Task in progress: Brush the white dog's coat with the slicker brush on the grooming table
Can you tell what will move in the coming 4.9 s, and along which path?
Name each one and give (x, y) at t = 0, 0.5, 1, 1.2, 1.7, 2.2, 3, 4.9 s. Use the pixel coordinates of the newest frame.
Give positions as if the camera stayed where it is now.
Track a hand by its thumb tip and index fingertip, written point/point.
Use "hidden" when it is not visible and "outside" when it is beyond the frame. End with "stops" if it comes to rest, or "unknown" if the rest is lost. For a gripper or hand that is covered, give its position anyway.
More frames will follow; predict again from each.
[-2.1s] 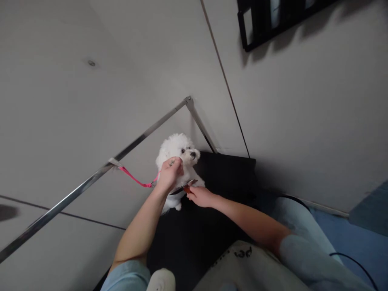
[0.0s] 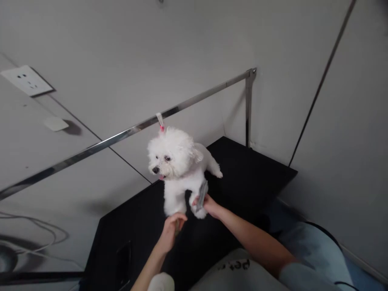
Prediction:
slicker brush with orange handle: (202, 196) (241, 221) (211, 207) (211, 220) (206, 221) (211, 204) (199, 205) (198, 257)
fluffy white dog: (184, 168) (191, 184) (192, 196) (191, 196) (190, 197) (184, 198) (178, 209) (172, 209)
left hand: (174, 220)/(187, 221) (213, 209)/(212, 211) (221, 239)/(217, 246) unknown
right hand: (191, 201)/(195, 205) (246, 238)/(245, 230) (212, 206)/(213, 205) (211, 205)/(211, 203) (211, 203)/(213, 202) (211, 204)/(213, 203) (198, 221)/(199, 218) (196, 243)/(197, 238)

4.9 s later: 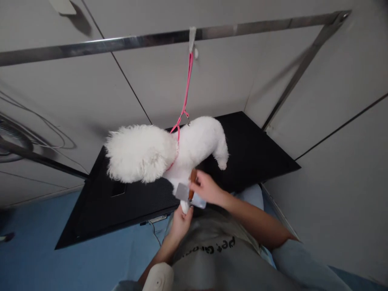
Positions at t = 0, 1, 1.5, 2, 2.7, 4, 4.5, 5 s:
slicker brush with orange handle: (190, 192) (190, 154) (199, 166) (191, 187) (195, 172) (188, 193) (188, 195) (199, 169)
fluffy white dog: (176, 152) (176, 152) (175, 151) (172, 149) (169, 153) (163, 153) (168, 150) (169, 148)
left hand: (194, 208)/(192, 206) (198, 205)/(196, 202) (197, 205)/(186, 191) (174, 201)/(186, 203) (175, 211)/(173, 222) (190, 212)/(189, 211) (192, 209)/(189, 208) (194, 208)/(191, 206)
right hand: (191, 182)/(193, 179) (187, 170)/(186, 167) (196, 170)/(197, 167) (196, 174)/(196, 171) (191, 181)/(190, 177) (192, 185)/(193, 182) (191, 190)/(192, 185) (194, 179)/(194, 176)

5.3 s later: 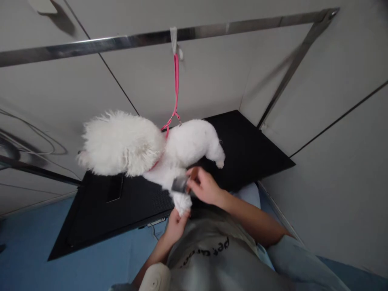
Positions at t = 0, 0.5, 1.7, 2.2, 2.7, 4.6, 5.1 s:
slicker brush with orange handle: (186, 184) (183, 204) (190, 178) (181, 186) (181, 192) (177, 177) (191, 160)
left hand: (190, 210)/(188, 213) (190, 220)/(187, 228) (175, 232)/(180, 233) (188, 219)/(186, 221) (182, 207)/(180, 212) unknown
right hand: (189, 184)/(188, 178) (184, 198)/(183, 191) (190, 186)/(189, 182) (182, 189)/(183, 186) (185, 187)/(186, 183) (186, 167)/(185, 168) (186, 170)/(188, 169)

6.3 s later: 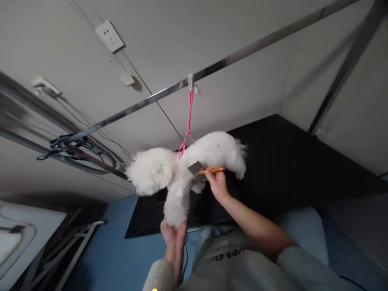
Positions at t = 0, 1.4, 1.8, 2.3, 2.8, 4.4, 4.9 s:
slicker brush with orange handle: (202, 171) (186, 219) (203, 193) (197, 200) (188, 222) (216, 186) (203, 194)
fluffy white dog: (184, 165) (183, 172) (184, 171) (184, 172) hidden (187, 169) (205, 170)
left hand: (167, 211)/(168, 203) (160, 231)/(178, 205) (162, 229)/(179, 206) (163, 221)/(177, 205) unknown
right hand: (200, 177)/(202, 178) (195, 206)/(198, 202) (203, 202)/(206, 200) (201, 204)/(205, 202) (196, 203)/(199, 202) (213, 191)/(217, 192) (196, 204)/(190, 204)

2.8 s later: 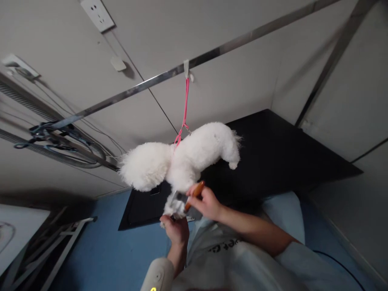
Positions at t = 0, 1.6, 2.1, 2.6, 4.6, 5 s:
slicker brush with orange handle: (187, 203) (214, 171) (200, 180) (200, 172) (224, 153) (218, 142)
fluffy white dog: hidden (185, 155) (204, 154) hidden hidden (217, 132)
right hand: (195, 186)/(198, 185) (211, 175)/(214, 178) (194, 189)/(188, 189) (200, 189)/(193, 186) (224, 168)/(215, 167) unknown

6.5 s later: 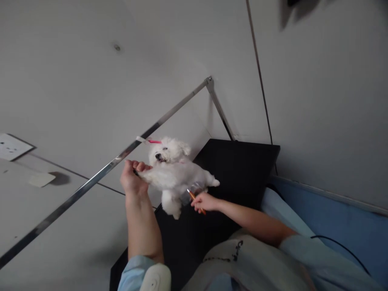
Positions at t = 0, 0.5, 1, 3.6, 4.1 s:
slicker brush with orange handle: (192, 195) (182, 195) (203, 227) (221, 257) (211, 230)
fluffy white dog: (177, 175) (181, 174) (185, 192) (173, 229) (171, 222)
left hand: (128, 159)/(132, 169) (133, 172)/(138, 189) (167, 212)/(173, 228) (234, 256)/(230, 261) (229, 253)/(230, 263)
right hand: (192, 206)/(188, 207) (193, 211)/(187, 213) (212, 232)/(207, 239) (224, 242)/(224, 240) (210, 229)/(211, 225)

